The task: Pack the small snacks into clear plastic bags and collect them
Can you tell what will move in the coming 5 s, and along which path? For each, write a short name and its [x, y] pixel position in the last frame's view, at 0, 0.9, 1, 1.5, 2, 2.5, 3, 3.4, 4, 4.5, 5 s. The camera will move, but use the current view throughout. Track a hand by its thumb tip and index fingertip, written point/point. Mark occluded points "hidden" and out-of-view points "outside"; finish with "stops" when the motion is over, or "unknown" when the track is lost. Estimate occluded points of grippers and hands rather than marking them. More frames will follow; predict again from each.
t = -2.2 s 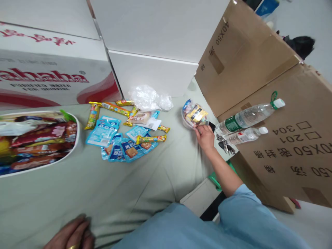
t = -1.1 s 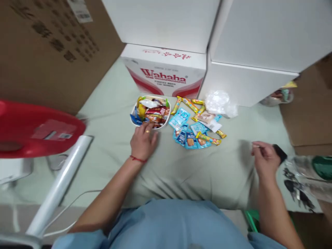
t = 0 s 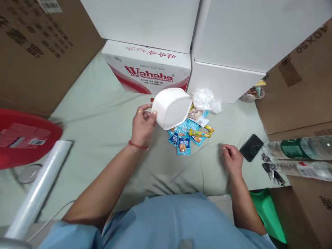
white plastic bowl: [172, 109] [86, 132] [89, 140] stops
clear plastic bag: [216, 106] [216, 106] [215, 105] [201, 135] [182, 150] [178, 148] [174, 149] [169, 152] [173, 157] [175, 161] [182, 158]
left hand: [156, 113]/[153, 112] [108, 158]/[105, 153] [103, 159]/[103, 153] [156, 154]/[157, 150] [171, 148]/[169, 149] [173, 153]/[169, 155] [170, 150]/[167, 151] [157, 144]/[156, 154] [169, 152]/[167, 151] [148, 153]/[146, 157] [137, 148]/[142, 146]
right hand: [224, 148]/[222, 147] [222, 106]/[222, 104] [212, 99]/[216, 92] [202, 135]/[206, 133] [196, 144]/[196, 146] [180, 149]/[183, 141] [184, 152]/[190, 143] [187, 153]/[188, 148] [181, 155]/[177, 157] [202, 157]/[203, 159] [210, 162]/[208, 162]

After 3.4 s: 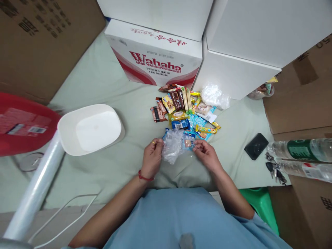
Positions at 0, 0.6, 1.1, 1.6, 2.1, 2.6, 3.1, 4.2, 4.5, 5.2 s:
clear plastic bag: [174, 146] [177, 151] [180, 156] [186, 152] [185, 158] [181, 160] [165, 163] stops
green-edged wafer snack pack: [187, 99] [187, 99] [187, 99] [187, 99] [187, 99] [187, 99] [187, 99] [196, 102] [174, 149] [158, 167]
left hand: [164, 138]/[162, 148] [175, 147]/[172, 145] [155, 146]/[151, 151] [144, 141]/[148, 139] [181, 148]/[177, 151] [172, 152]/[168, 162] [137, 157]/[119, 148] [148, 166]/[151, 158] [146, 170]/[150, 161] [147, 165]/[157, 162]
right hand: [193, 148]/[193, 143] [186, 150]/[182, 152] [209, 153]/[209, 155] [216, 158]/[214, 158] [213, 165]/[210, 168] [190, 144]/[191, 137] [199, 149]/[200, 146] [201, 109]/[201, 108] [182, 157]/[180, 150] [165, 171]/[162, 156]

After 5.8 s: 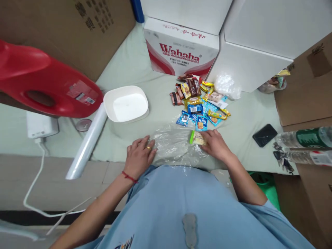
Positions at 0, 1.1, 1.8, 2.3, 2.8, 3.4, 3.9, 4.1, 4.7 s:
clear plastic bag: [178, 145] [178, 145] [178, 145] [178, 145] [178, 145] [179, 140] [175, 137] [173, 134] [177, 140]
green-edged wafer snack pack: [198, 138] [183, 138] [176, 138] [194, 138] [178, 143] [182, 139] [182, 139] [182, 140] [175, 141]
left hand: [154, 149]/[154, 142] [151, 145]/[152, 139] [157, 144]/[166, 142] [163, 150]/[164, 133] [158, 149]/[162, 133] [156, 146]/[158, 149] [143, 129]/[143, 124] [168, 142]/[176, 136] [175, 144]/[180, 141]
right hand: [201, 145]/[199, 133] [184, 131]/[181, 131] [178, 145]/[176, 133] [198, 145]/[191, 132] [184, 146]/[175, 136] [203, 148]/[199, 149] [194, 121]/[191, 119] [178, 123]/[172, 117] [181, 142]/[179, 142]

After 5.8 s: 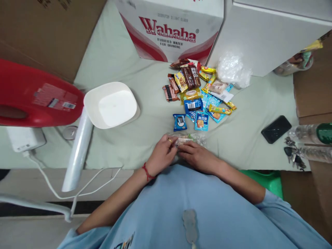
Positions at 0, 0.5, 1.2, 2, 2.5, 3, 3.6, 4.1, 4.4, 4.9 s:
clear plastic bag: [186, 141] [186, 144] [175, 146] [158, 128] [142, 116] [128, 105] stops
clear plastic bag: hidden hidden hidden hidden [241, 75] [241, 75] [236, 65] [248, 84] [205, 125] [196, 119]
green-edged wafer snack pack: [184, 142] [185, 145] [174, 146] [157, 128] [142, 116] [128, 105] stops
left hand: [175, 146]/[181, 139] [178, 153]/[185, 141] [164, 156]/[177, 144] [163, 130]/[161, 124] unknown
right hand: [182, 159]/[176, 158] [199, 143]/[201, 145] [179, 152]/[174, 139] [160, 134]/[161, 122] [196, 132]/[194, 130] [229, 112]/[226, 111] [221, 60]/[228, 53] [241, 81]/[240, 84] [201, 123]/[202, 122] [217, 118]/[215, 117]

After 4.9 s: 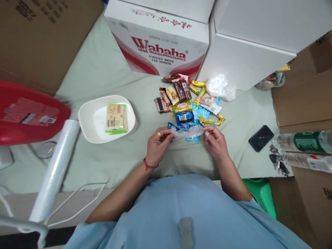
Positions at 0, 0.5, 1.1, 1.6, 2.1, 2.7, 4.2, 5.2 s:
clear plastic bag: [188, 132] [189, 142] [190, 138] [194, 142] [191, 148] [191, 142] [181, 156] [198, 151]
left hand: [175, 134]/[174, 134] [175, 140]/[180, 138] [172, 140]/[178, 141] [174, 143]/[175, 144] [180, 145]/[179, 146] [179, 154]/[183, 148] [175, 137]/[173, 123] [175, 137]/[178, 138]
right hand: [207, 131]/[205, 130] [190, 135]/[187, 137] [199, 130]/[198, 131] [202, 129]/[201, 132] [201, 132]/[201, 134] [204, 139]/[201, 138] [188, 149]/[185, 146] [201, 129]/[202, 133]

